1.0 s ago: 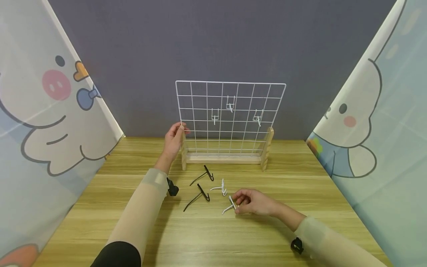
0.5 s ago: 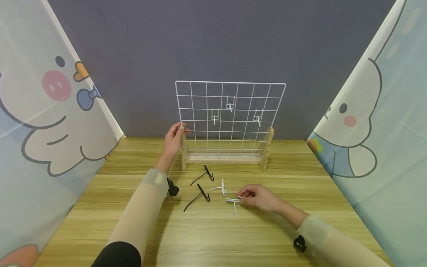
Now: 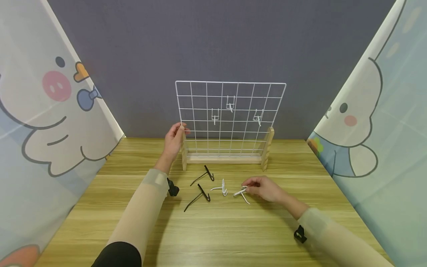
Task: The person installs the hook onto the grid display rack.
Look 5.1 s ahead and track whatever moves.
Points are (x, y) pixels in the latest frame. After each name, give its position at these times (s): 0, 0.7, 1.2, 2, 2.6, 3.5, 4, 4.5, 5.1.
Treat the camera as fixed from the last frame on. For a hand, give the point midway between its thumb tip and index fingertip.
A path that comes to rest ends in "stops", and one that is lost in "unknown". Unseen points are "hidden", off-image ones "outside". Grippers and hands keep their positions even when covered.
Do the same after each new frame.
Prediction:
white metal display hook: (242, 193) (244, 188) (244, 188) (244, 187) (243, 187) (246, 186) (247, 181) (255, 163) (273, 130)
right hand: (245, 192) (247, 185) (248, 182) (248, 195) (248, 196) (249, 194) (250, 189) (258, 171) (275, 137)

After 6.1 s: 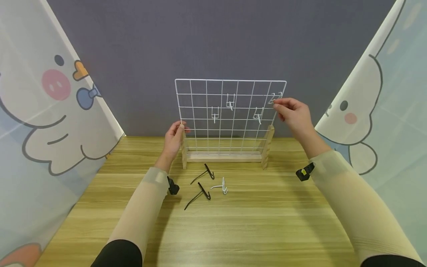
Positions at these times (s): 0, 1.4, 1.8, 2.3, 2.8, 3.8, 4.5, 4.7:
right hand: (275, 102) (275, 104) (277, 106) (279, 121) (258, 154) (228, 176) (225, 180) (223, 182)

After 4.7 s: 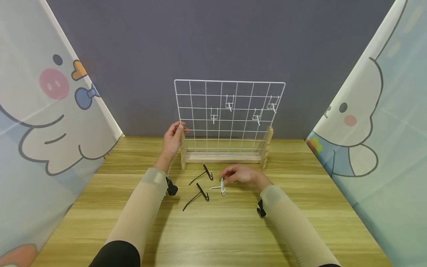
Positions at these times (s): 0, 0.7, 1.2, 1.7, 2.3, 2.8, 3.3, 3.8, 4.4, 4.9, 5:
white metal display hook: (221, 187) (221, 187) (224, 187) (230, 183) (233, 183) (232, 185) stops
right hand: (221, 183) (223, 186) (228, 186) (235, 184) (240, 188) (237, 194) (237, 192) (236, 183) (235, 190) stops

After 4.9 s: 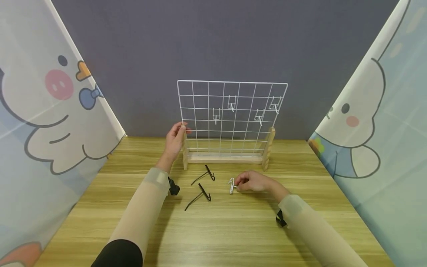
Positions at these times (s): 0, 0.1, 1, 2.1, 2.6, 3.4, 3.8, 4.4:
white metal display hook: (233, 186) (233, 186) (236, 181) (239, 157) (241, 142) (241, 125) stops
right hand: (237, 192) (237, 192) (239, 189) (241, 163) (242, 147) (240, 129) stops

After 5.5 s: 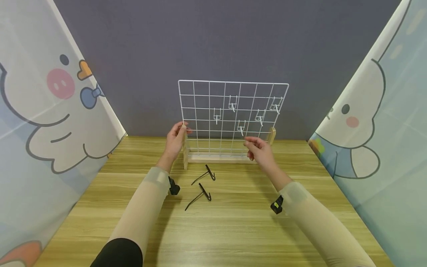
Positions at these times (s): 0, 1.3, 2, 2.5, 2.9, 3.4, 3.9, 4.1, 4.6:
black metal display hook: (202, 194) (202, 194) (202, 193) (206, 193) (216, 191) (229, 188) stops
right hand: (246, 141) (219, 191) (208, 201) (213, 198) (224, 192) (232, 183) (237, 181) (235, 187) (231, 193)

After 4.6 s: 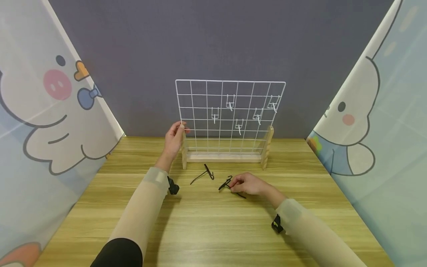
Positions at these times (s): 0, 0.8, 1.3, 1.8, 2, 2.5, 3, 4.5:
black metal display hook: (228, 186) (228, 186) (230, 178) (230, 169) (230, 165) (223, 158) (212, 150) (202, 139)
right hand: (230, 192) (230, 192) (232, 185) (231, 175) (230, 171) (222, 164) (211, 154) (198, 140)

